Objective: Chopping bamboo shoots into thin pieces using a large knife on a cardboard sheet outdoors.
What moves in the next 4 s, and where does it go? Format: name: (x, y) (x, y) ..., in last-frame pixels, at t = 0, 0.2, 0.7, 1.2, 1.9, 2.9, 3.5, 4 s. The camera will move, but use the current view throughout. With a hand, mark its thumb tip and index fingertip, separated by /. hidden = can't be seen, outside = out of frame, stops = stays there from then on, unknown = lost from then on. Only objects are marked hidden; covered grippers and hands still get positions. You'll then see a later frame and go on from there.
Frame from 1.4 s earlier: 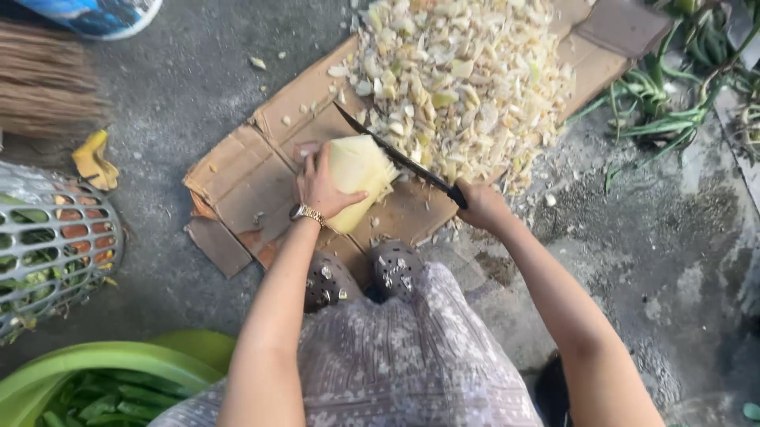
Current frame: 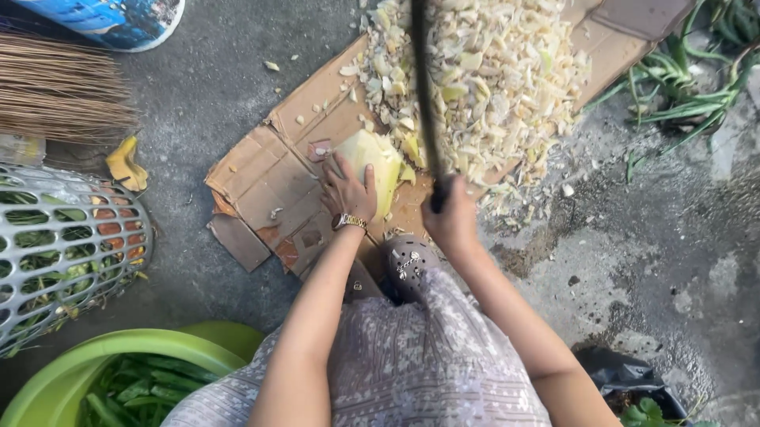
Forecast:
large black knife: (426, 101) (374, 145) (397, 135) (382, 154) (462, 94) (459, 104) (426, 160) (416, 173)
pale green bamboo shoot chunk: (373, 170) (358, 171) (363, 173) (361, 177) (374, 170) (372, 170) (354, 170) (360, 159)
left hand: (369, 168)/(330, 150) (369, 164)/(326, 146) (378, 185)/(327, 139) (368, 181)/(319, 142) (369, 175)/(339, 144) (385, 184)/(333, 143) (344, 171)/(321, 147) (358, 153)/(319, 139)
right hand: (427, 197)/(440, 186) (415, 220)/(418, 200) (459, 192)/(456, 179) (418, 216)/(424, 194) (460, 197)/(481, 170) (460, 196)/(476, 174) (448, 219)/(453, 201) (420, 202)/(426, 189)

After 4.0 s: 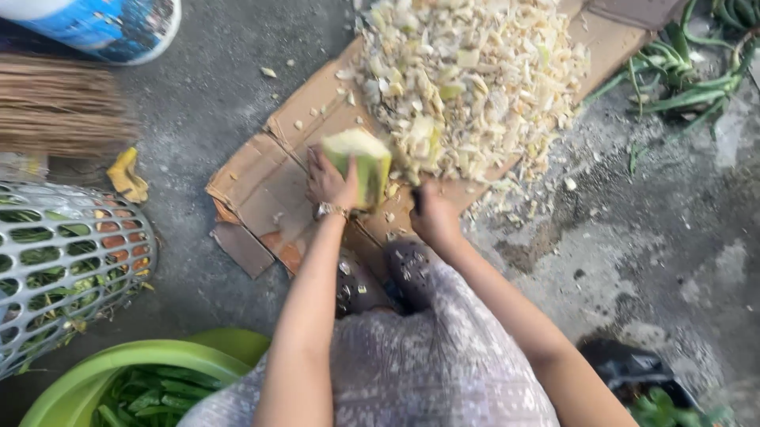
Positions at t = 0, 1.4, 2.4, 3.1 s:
large black knife: (414, 178) (397, 154) (441, 176) (430, 114)
pale green bamboo shoot chunk: (359, 167) (369, 178) (378, 180) (362, 163)
left hand: (356, 161)/(318, 149) (382, 184)/(331, 158) (361, 164)/(338, 160) (373, 195)/(327, 150)
right hand: (420, 206)/(425, 193) (439, 220)/(443, 202) (454, 229)/(452, 218) (461, 221)/(478, 195)

